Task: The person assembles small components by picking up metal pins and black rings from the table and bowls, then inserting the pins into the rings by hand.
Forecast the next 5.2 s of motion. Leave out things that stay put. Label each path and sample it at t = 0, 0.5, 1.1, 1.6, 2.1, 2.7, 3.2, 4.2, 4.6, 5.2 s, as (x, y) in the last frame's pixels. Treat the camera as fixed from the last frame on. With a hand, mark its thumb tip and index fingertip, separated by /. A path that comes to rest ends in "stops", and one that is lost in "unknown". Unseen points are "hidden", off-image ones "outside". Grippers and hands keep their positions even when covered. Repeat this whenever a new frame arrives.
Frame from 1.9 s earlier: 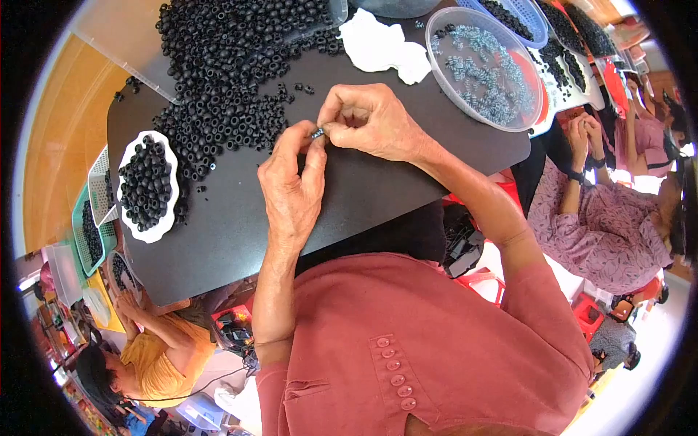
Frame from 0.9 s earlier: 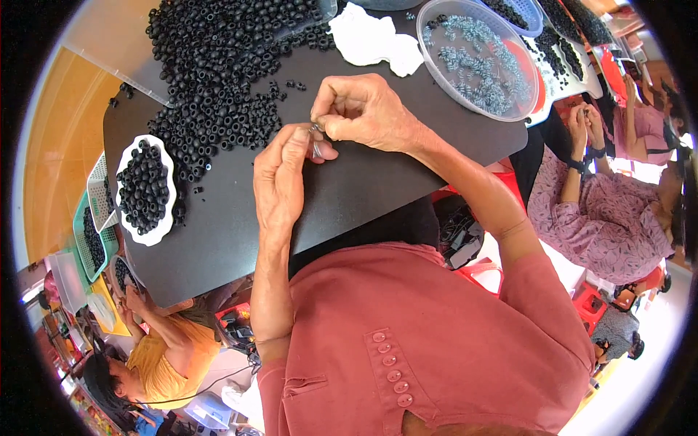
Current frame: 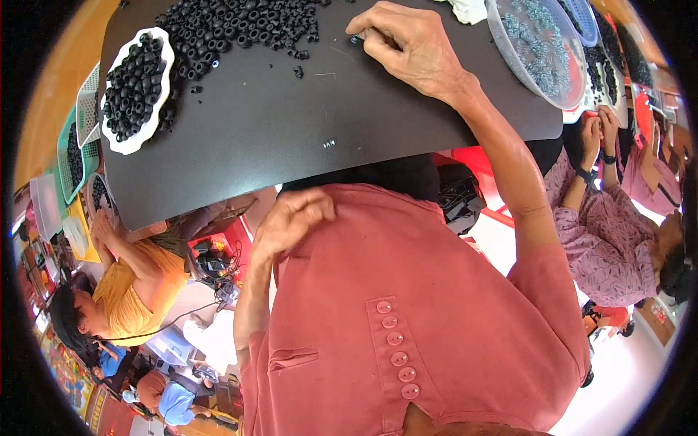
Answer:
blue metal pin: (354, 39) (357, 32) (363, 20) (357, 19) (358, 21) (301, 67) hidden hidden hidden hidden
large black ring: hidden hidden hidden hidden hidden hidden hidden (224, 93) (229, 99) (227, 109)
left hand: (327, 211)/(331, 212) (340, 183)/(338, 180) (324, 151)/(322, 141) (292, 134)/(287, 121) (319, 167)/(318, 162) (328, 196)/(338, 189) (278, 141)/(301, 137) (235, 114)/(251, 106) (233, 142)/(249, 139) (223, 117)/(237, 96)
right hand: (367, 37)/(358, 29) (374, 20)/(366, 20) (377, 9)/(370, 9) (373, 6)/(363, 3) (370, 13)/(362, 6) (323, 52)/(308, 45) (249, 45)/(238, 38) (238, 69)/(227, 61) (241, 100)/(221, 97) (245, 114)/(229, 102)

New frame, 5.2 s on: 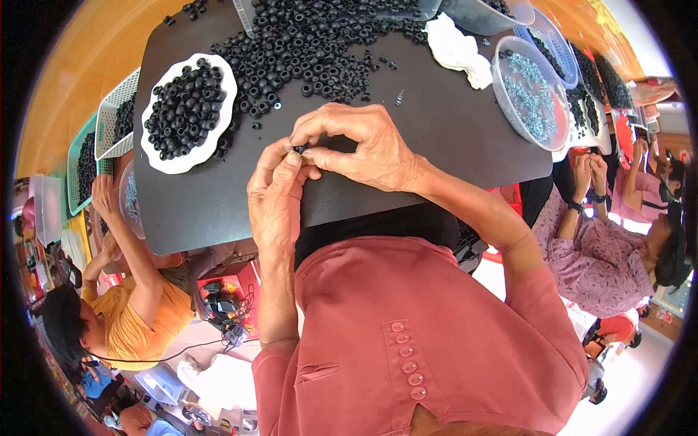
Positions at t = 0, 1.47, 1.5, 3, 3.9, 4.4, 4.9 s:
blue metal pin: hidden (349, 125) (347, 129) (341, 143) (337, 145) stops
large black ring: (299, 148) (324, 140) (325, 140) (339, 145) stops
left hand: (289, 156)/(298, 140) (321, 145)/(328, 131) (323, 145)/(329, 131) (342, 154)/(338, 138) (337, 152)/(340, 140) (336, 157)/(340, 147) (334, 157)/(337, 142)
right hand: (311, 156)/(301, 142) (362, 128)/(353, 120) (360, 131)/(352, 123) (352, 144)/(347, 138) (361, 135)/(353, 128) (400, 107)/(393, 96) (364, 112)/(360, 103)

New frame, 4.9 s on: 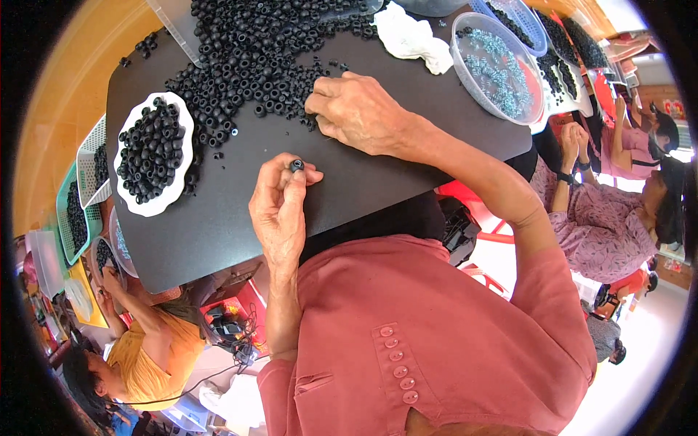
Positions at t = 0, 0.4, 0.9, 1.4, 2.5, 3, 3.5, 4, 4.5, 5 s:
blue metal pin: (297, 165) (305, 161) (310, 158) hidden hidden hidden hidden hidden hidden hidden
large black ring: (297, 166) (305, 162) (310, 159) (313, 160) (306, 155) (310, 148) (312, 147) (312, 146) hidden hidden
small black ring: hidden (326, 147) (335, 134) (316, 156) (309, 152) (310, 146) (314, 146) (313, 145) hidden hidden
left hand: (298, 173)/(298, 158) (304, 170)/(307, 155) (310, 168)/(311, 152) (312, 168)/(311, 149) (307, 161)/(308, 149) (302, 158)/(313, 139) (302, 149)/(314, 141) (276, 158)/(291, 146) (291, 162)/(303, 157) (306, 164)/(317, 158)
right hand: (323, 121)/(317, 112) (333, 156)/(321, 146) (343, 138)/(335, 129) (327, 156)/(312, 155) (319, 157)/(301, 148) (316, 159)/(296, 140) (314, 158)/(299, 140) (310, 155)/(306, 138) outside (340, 56)/(328, 49)

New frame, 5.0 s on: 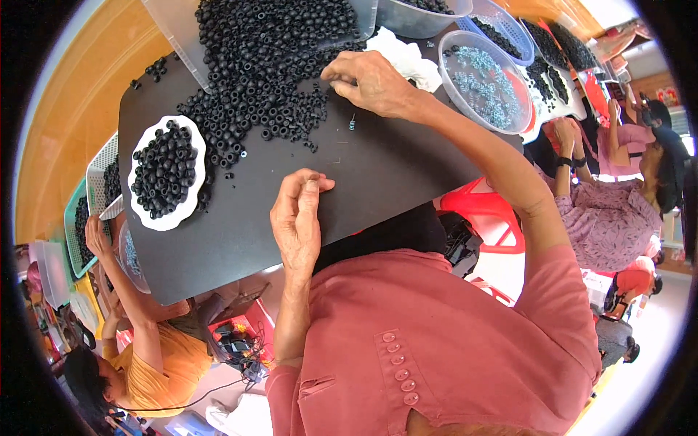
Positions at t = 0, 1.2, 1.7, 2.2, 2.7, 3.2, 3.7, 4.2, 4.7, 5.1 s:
blue metal pin: (352, 123) hidden hidden (350, 126) (318, 143) (314, 168) (315, 169) (310, 182) (318, 181) (317, 179)
large black ring: hidden (306, 161) (316, 165) (302, 172) (315, 170) (315, 171) (316, 170) (310, 183) (318, 182) (316, 180)
left hand: (309, 182)/(319, 177) (307, 167)/(306, 149) (319, 173)/(312, 153) (301, 175)/(307, 165) (312, 173)/(318, 164) (314, 175)/(320, 164) (316, 175)/(320, 165) (313, 188)/(314, 179) (320, 190)/(318, 177) (319, 189)/(318, 176)
right hand: (336, 82)/(325, 76) (323, 162)/(313, 152) (330, 166)/(325, 158) (359, 123)/(350, 108) (330, 142)/(321, 138) (323, 164)/(314, 164) (325, 162)/(312, 157) (320, 101)/(310, 95) (299, 93)/(288, 86) (309, 127)/(301, 121)

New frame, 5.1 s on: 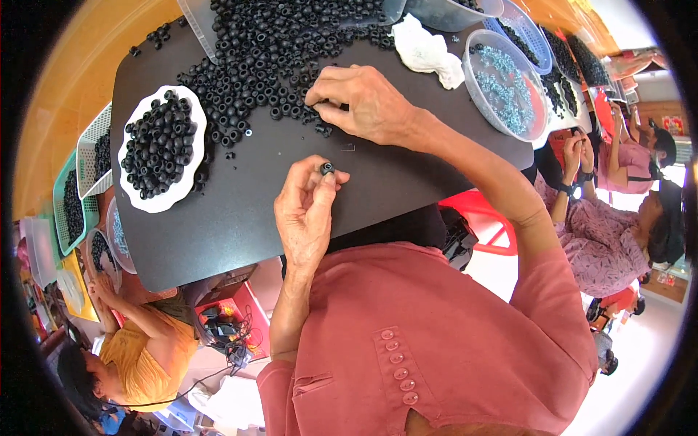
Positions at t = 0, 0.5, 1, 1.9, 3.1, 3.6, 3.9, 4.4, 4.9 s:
small black ring: hidden (319, 126) (323, 159) (321, 161) (332, 160) (325, 156) (331, 155) hidden hidden
left hand: (330, 177)/(329, 163) (326, 173)/(328, 163) (319, 169)/(322, 155) (322, 169)/(326, 154) (319, 161)/(334, 151) (285, 160)/(308, 153) (282, 163)/(307, 156) (306, 170)/(320, 167) (318, 176)/(327, 172)
right hand: (324, 109)/(316, 102) (331, 130)/(319, 120) (333, 160)/(321, 158) (330, 159)/(321, 153) (333, 166)/(321, 150) (325, 170)/(318, 143) (330, 168)/(326, 146) (441, 2)/outside (370, 12)/outside

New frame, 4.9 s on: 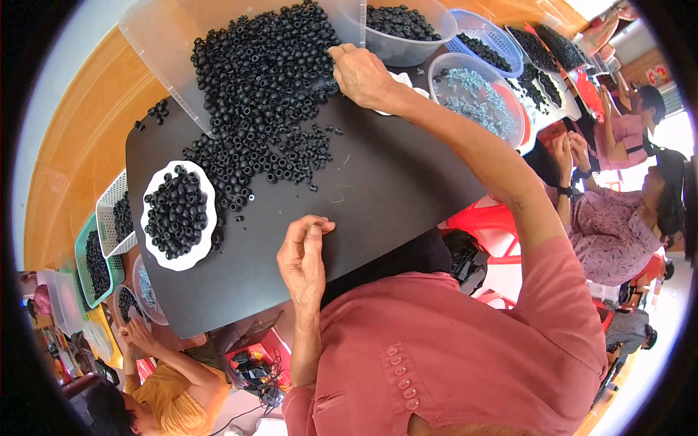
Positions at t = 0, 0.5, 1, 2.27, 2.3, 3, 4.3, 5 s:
left hand: (314, 228)/(321, 222) (317, 230)/(324, 223) (314, 229)/(322, 222) (307, 219)/(316, 217) (307, 219)/(316, 217) (311, 212)/(322, 212) (307, 224)/(317, 223) (301, 233)/(310, 231)
right hand: (336, 66)/(329, 54) (290, 85)/(288, 70) (304, 117)/(295, 105) (356, 115)/(352, 124) (354, 113)/(355, 125) (354, 104)/(361, 121) (348, 131)/(353, 133) (347, 135)/(349, 134)

